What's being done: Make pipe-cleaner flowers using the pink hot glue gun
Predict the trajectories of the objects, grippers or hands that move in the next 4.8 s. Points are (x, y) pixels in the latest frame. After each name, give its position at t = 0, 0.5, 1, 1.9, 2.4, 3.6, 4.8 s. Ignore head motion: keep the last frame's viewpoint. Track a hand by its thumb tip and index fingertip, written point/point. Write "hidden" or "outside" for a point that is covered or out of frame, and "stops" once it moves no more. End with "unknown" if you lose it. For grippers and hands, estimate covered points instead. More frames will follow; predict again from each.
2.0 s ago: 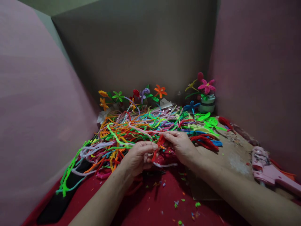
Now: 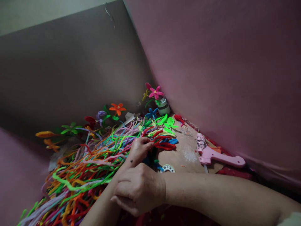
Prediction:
pile of colorful pipe cleaners: (87, 168) (87, 168) (87, 168) (87, 168) (87, 168) (78, 174) (79, 173)
left hand: (155, 142)/(154, 147) (156, 144)/(155, 147) (125, 164)/(128, 167) (97, 224)/(103, 220) (93, 212)/(100, 206) (102, 162)/(101, 167) (89, 172)/(96, 165)
right hand: (113, 202)/(121, 197) (116, 200)/(123, 196) (120, 166)/(122, 176) (127, 194)/(126, 199) (133, 178)/(134, 181) (109, 183)/(111, 184) (117, 167)/(119, 169)

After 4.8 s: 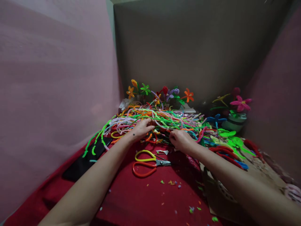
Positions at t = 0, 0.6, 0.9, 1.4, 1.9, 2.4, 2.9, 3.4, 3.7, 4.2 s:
thin wire stem with pale stamens: hidden hidden hidden (165, 134) (178, 136) (183, 133) (187, 129) (191, 132) (186, 134) (189, 145)
left hand: (154, 126)/(157, 125) (160, 136)/(163, 135) (168, 130)/(166, 138) (160, 123)/(161, 127) (181, 130)/(180, 135) (189, 128)/(184, 130) (192, 124)/(190, 129) (200, 130)/(196, 133) (188, 126)/(184, 129) (197, 136)/(188, 138)
right hand: (172, 138)/(170, 140) (174, 137)/(172, 139) (172, 138)/(170, 140) (173, 136)/(168, 140) (177, 142)/(175, 148) (184, 139)/(181, 142) (187, 134)/(187, 142) (188, 135)/(189, 142) (188, 137)/(185, 142) (191, 149)/(189, 152)

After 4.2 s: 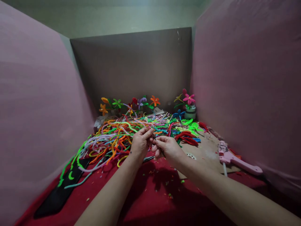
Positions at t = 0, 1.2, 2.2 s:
thin wire stem with pale stamens: (152, 137) (151, 139) (159, 138)
left hand: (155, 129)/(152, 132) (154, 130)/(154, 132) (161, 133)/(164, 135)
right hand: (153, 139)/(154, 142) (193, 127)/(191, 127) (177, 125)/(174, 125)

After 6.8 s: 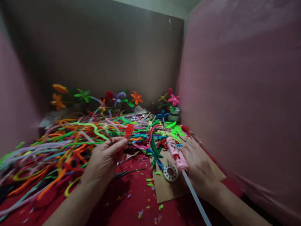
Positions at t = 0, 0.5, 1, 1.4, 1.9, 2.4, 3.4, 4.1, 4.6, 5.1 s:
pink hot glue gun: (177, 155) (197, 156) (195, 155) (200, 160) stops
thin wire stem with pale stamens: (113, 146) (119, 145) (120, 145) (130, 156) (134, 155) (139, 156) (143, 162) (147, 151) (141, 155) (134, 160)
red pipe-cleaner petal: (129, 132) (135, 133) (137, 134) (151, 144) (159, 137) (156, 144) (158, 148) (156, 154) (155, 155) (135, 138)
left hand: (130, 140)/(127, 140) (133, 143)/(130, 141) (136, 144)/(133, 144) (145, 153)/(143, 158) (136, 142)/(142, 144) (144, 148)/(147, 152) (147, 153)/(151, 155) (146, 158)/(151, 159) (146, 160)/(152, 157) (137, 145)/(141, 152)
right hand: (181, 161)/(178, 153) (201, 161)/(197, 150) (201, 156)/(195, 148) (151, 154)/(149, 134) (156, 138)/(157, 136) (154, 144)/(155, 144) (155, 146)/(155, 149) (155, 153)/(152, 153) (152, 156)/(150, 155) (157, 153)/(157, 149)

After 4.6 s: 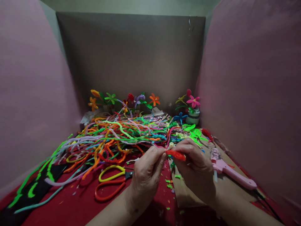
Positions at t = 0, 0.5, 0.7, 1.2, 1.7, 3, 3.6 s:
thin wire stem with pale stamens: (162, 153) (155, 157) (155, 157) (154, 155) (154, 155) (167, 167) (162, 161)
red pipe-cleaner petal: (176, 155) (156, 137) (152, 136) (144, 132) (138, 131) (162, 144) (156, 137)
red pipe-cleaner petal: hidden hidden hidden hidden hidden (180, 151) (172, 138)
left hand: (167, 158)/(173, 157) (158, 143)/(162, 150) (157, 143)/(161, 149) (151, 142)/(155, 151) (148, 139)/(150, 147) (167, 153)/(172, 160) (163, 147)/(162, 148)
right hand: (173, 155)/(172, 154) (178, 153)/(178, 149) (176, 154)/(174, 152) (173, 156)/(170, 155) (184, 142)/(181, 141) (187, 146)/(185, 148) (232, 171)/(227, 162)

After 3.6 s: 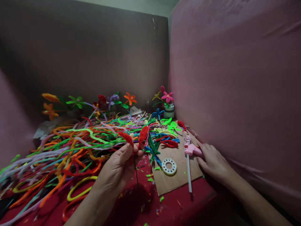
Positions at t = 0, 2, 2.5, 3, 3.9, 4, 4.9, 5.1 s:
pink hot glue gun: (192, 149) (144, 144) (145, 144) (145, 144) (183, 154) stops
thin wire stem with pale stamens: (135, 160) (118, 160) (119, 159) (118, 157) (126, 159) (128, 162) (130, 165) (130, 165)
red pipe-cleaner petal: (127, 137) (111, 134) (113, 134) (106, 132) (118, 135) (121, 137) (129, 138) (130, 138)
red pipe-cleaner petal: (143, 136) (122, 130) (124, 130) (120, 128) (132, 132) (137, 135) (146, 145) (143, 145)
left hand: (134, 146)/(134, 148) (119, 141)/(118, 142) (118, 141)/(120, 142) (112, 140)/(113, 140) (126, 143)/(125, 144) (129, 145)/(130, 147) (132, 146)/(138, 151) (133, 147)/(139, 149)
right hand: (199, 152)/(196, 146) (155, 155)/(148, 141) unknown

